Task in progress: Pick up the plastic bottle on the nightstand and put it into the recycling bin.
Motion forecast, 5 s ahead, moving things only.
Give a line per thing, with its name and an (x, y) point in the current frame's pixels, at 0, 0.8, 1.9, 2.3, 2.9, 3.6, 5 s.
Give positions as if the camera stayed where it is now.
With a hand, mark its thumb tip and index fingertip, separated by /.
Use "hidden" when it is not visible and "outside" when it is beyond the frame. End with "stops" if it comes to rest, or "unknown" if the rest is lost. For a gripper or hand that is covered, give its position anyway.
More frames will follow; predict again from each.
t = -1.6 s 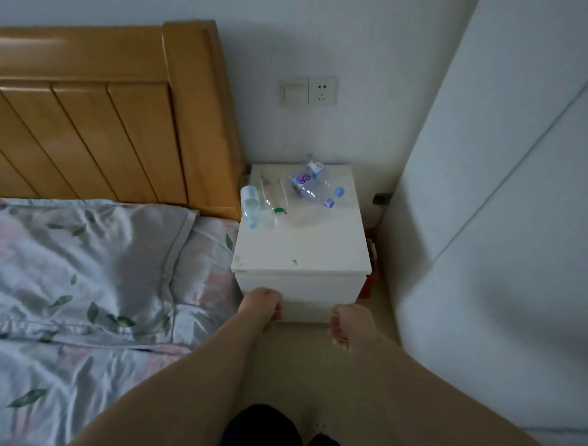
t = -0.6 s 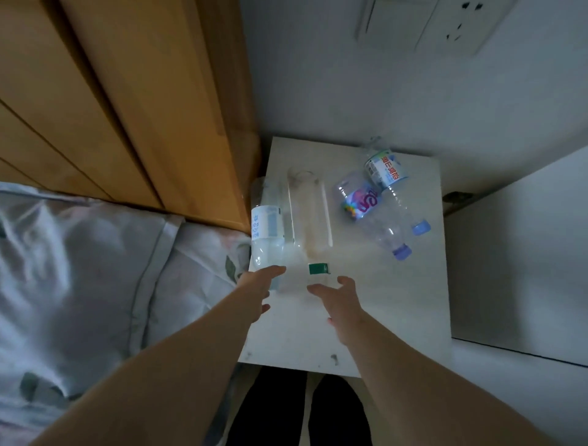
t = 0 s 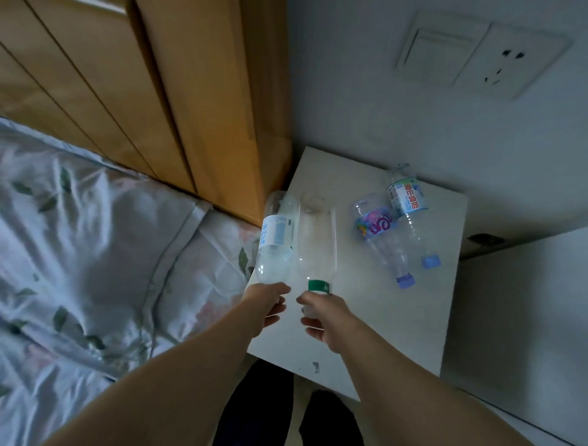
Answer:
clear bottle with pale blue label: (276, 241) outside outside hidden hidden hidden hidden
clear bottle with green neck band and white cap: (317, 246) (173, 394) outside outside hidden hidden hidden
left hand: (290, 290)/(283, 294) outside outside unknown
right hand: (295, 300)/(306, 299) outside outside unknown

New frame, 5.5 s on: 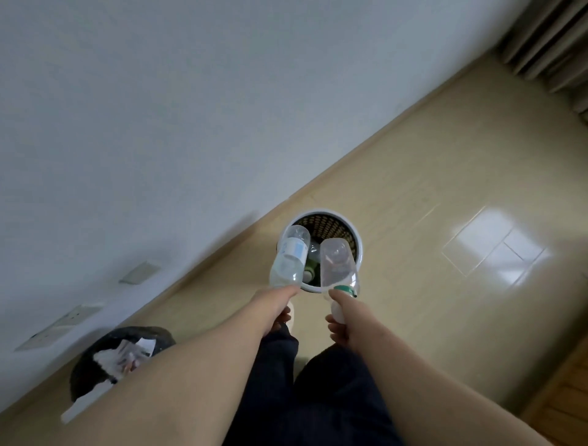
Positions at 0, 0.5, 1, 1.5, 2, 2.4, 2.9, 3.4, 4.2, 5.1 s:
clear bottle with pale blue label: (291, 258) (310, 246) (310, 244) (310, 244) (310, 244) hidden hidden hidden hidden hidden
clear bottle with green neck band and white cap: (338, 268) (337, 255) (335, 257) (335, 257) (335, 257) hidden hidden hidden hidden hidden
left hand: (299, 285)/(292, 298) (327, 249)/(321, 260) (327, 249)/(329, 253) (330, 224)/(331, 228) (409, 147)/(410, 155) unknown
right hand: (326, 293)/(329, 309) (342, 253)/(347, 262) (341, 252)/(344, 257) (349, 231)/(350, 232) (437, 173)/(428, 176) unknown

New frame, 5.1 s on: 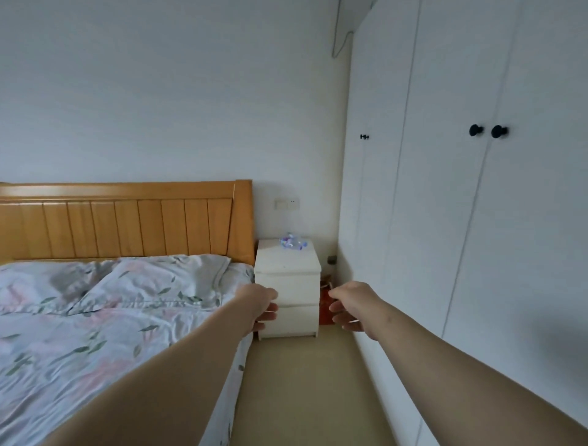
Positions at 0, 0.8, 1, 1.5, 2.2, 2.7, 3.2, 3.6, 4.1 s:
clear bottle with purple label and cap: (291, 244) (291, 244) (291, 244) (291, 244) (291, 244) (289, 244) (282, 245) (277, 242) (245, 230)
clear bottle with red-lettered label and blue cap: hidden (295, 240) (295, 240) (295, 240) (295, 240) (295, 240) (290, 238) (285, 235) (259, 221)
left hand: (275, 294)/(276, 300) (275, 227)/(276, 227) (283, 223)/(284, 224) (292, 221)/(292, 222) (294, 236)/(295, 237) (300, 242)/(298, 245) (294, 244)/(294, 243) (286, 245)/(286, 243) (260, 228)/(261, 231)
right hand: (331, 293)/(329, 297) (300, 227)/(299, 229) (304, 225)/(303, 226) (312, 224)/(312, 226) (308, 236)/(308, 238) (301, 242)/(305, 246) (293, 244)/(294, 243) (289, 241)/(291, 240) (265, 225)/(267, 228)

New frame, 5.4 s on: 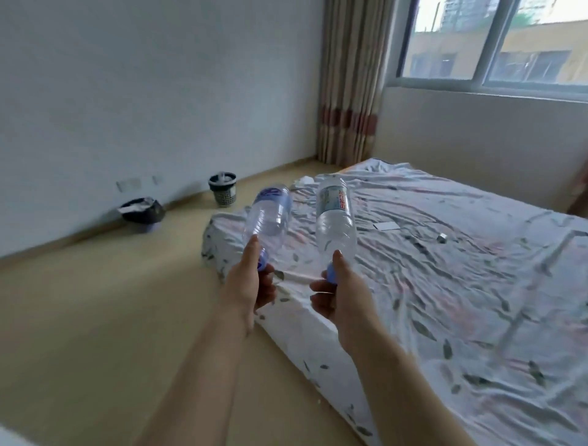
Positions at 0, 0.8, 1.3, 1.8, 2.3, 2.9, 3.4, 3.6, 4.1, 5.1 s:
clear bottle with purple label and cap: (268, 219) (169, 170) (113, 153) (149, 139) (171, 133) (196, 137) (207, 151) (208, 159) (210, 174) (211, 180)
clear bottle with red-lettered label and blue cap: (335, 221) (206, 164) (146, 149) (166, 138) (185, 135) (208, 140) (221, 152) (223, 158) (225, 170) (225, 173)
left hand: (256, 235)/(268, 265) (163, 178)/(173, 186) (113, 154)/(119, 161) (144, 136)/(149, 143) (164, 128)/(167, 133) (189, 131)/(188, 132) (205, 146)/(204, 145) (207, 154)/(207, 153) (207, 169)/(207, 171) (206, 156)/(207, 155)
right hand: (331, 251)/(317, 270) (204, 177)/(201, 187) (146, 156)/(144, 163) (165, 140)/(163, 146) (181, 134)/(179, 140) (202, 136)/(200, 141) (218, 147)/(217, 150) (221, 153)/(220, 155) (220, 166)/(221, 168) (217, 155)/(218, 158)

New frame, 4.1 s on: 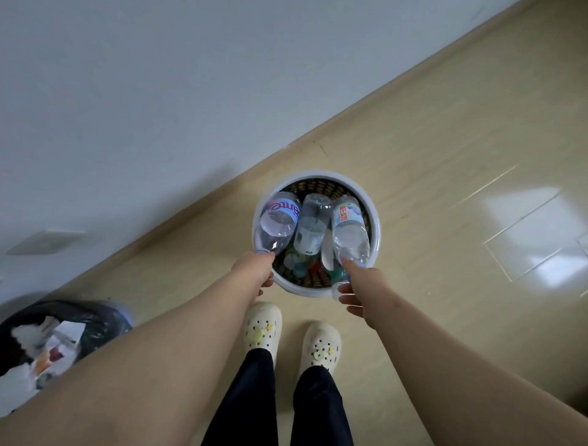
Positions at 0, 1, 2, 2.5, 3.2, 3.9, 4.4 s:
mesh waste basket with white rim: (316, 234) (316, 234) (316, 234) (319, 228) (178, 280) (143, 272) (123, 280)
trash bin with black bag: (60, 345) (60, 345) (60, 345) (60, 345) (60, 345) (55, 354) (40, 339)
left hand: (269, 252)/(269, 262) (271, 296)/(277, 304) (260, 313)/(265, 315) (251, 307)/(255, 307) (149, 370)/(147, 374) (79, 398)/(92, 393) (74, 368)/(86, 358)
right hand: (341, 258)/(341, 276) (351, 319)/(355, 314) (303, 287)/(304, 298) (301, 283)/(298, 285) (183, 340)/(192, 330) (140, 335)/(152, 328) (125, 343)/(128, 346)

